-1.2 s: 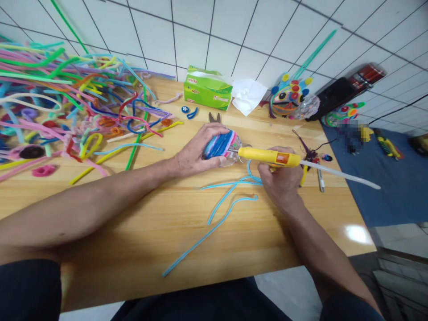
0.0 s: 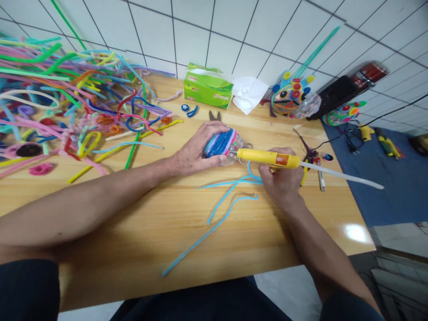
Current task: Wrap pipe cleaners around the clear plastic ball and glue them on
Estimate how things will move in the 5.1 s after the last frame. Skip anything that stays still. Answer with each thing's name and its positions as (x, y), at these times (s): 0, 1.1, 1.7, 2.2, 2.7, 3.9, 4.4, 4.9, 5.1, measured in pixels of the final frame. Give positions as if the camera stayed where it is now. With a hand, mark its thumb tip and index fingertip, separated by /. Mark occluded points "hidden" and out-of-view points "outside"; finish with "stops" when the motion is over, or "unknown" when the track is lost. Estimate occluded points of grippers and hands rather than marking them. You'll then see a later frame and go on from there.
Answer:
yellow hot glue gun: (271, 158) (272, 158) (271, 158) (272, 157) (271, 159) (273, 122) stops
small scissors: hidden hidden hidden hidden hidden (246, 148) (254, 140) (261, 131) (267, 157)
right hand: (264, 163)/(266, 156) (264, 163)/(267, 155) (264, 164)/(265, 156) (266, 161)/(267, 155) (263, 164)/(266, 157) (266, 134)/(273, 130) (243, 141)/(241, 145) (264, 136)/(264, 134) (255, 142)/(258, 146)

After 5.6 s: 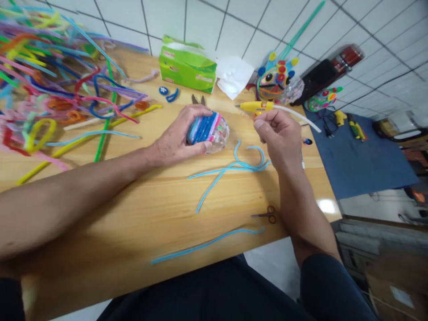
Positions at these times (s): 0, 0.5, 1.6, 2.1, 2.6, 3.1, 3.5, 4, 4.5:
small scissors: (265, 215) (266, 218) (235, 144) (232, 139) (229, 141) (223, 144) stops
right hand: (251, 118)/(253, 125) (265, 203)/(265, 199) (234, 147)/(237, 147) (228, 144)/(232, 144) (229, 145)/(229, 148) (224, 148)/(224, 153) stops

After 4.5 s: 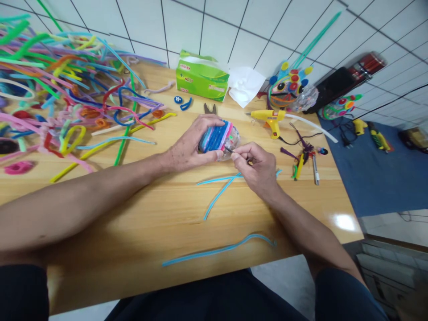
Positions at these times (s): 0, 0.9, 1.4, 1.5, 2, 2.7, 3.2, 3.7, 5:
left hand: (221, 158)/(226, 125) (221, 164)/(227, 127) (222, 163)/(227, 127) (222, 161)/(226, 127) (224, 158)/(226, 127) (221, 155)/(226, 128) (223, 156)/(226, 129) (222, 156)/(225, 129) (216, 151)/(217, 127)

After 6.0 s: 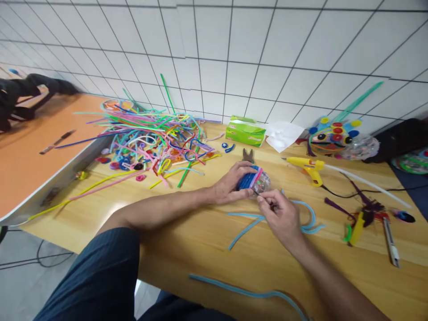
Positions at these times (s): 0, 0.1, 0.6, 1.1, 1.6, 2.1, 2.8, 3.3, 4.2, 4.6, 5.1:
small scissors: (261, 198) (260, 197) (261, 199) (262, 199) (260, 198) (261, 199) (260, 197) (260, 198) (315, 184) (302, 189) (305, 195)
right hand: (260, 198)/(260, 202) (259, 198)/(259, 202) (260, 199)/(260, 201) (260, 199)/(259, 202) (259, 199)/(259, 203) (260, 199)/(260, 203) (260, 198)/(260, 202) (260, 199)/(261, 204) (309, 184)/(311, 186) (302, 191)/(301, 190) (308, 193)/(306, 193)

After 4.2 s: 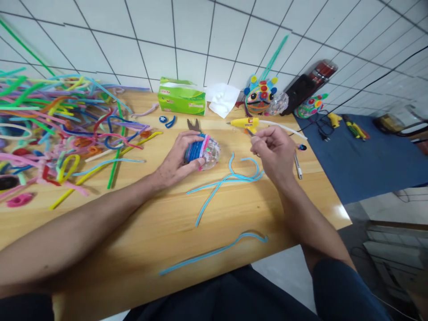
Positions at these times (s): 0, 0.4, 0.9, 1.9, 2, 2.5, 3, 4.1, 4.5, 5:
small scissors: (253, 136) (246, 147) (249, 151) (243, 152) stops
left hand: (202, 162)/(203, 140) (203, 162)/(204, 141) (202, 162)/(203, 140) (204, 164)/(206, 141) (203, 163)/(206, 140) (204, 161)/(208, 140) (204, 164)/(206, 141) (208, 159)/(212, 139) (206, 159)/(210, 139) (204, 162)/(206, 140)
right hand: (249, 138)/(251, 140) (247, 148)/(246, 148) (251, 148)/(249, 149) (234, 159)/(234, 160) (233, 160)/(233, 160) (232, 161)/(233, 161) (231, 161)/(230, 163) (232, 162)/(233, 161) (232, 162)/(233, 160) (231, 161)/(230, 163)

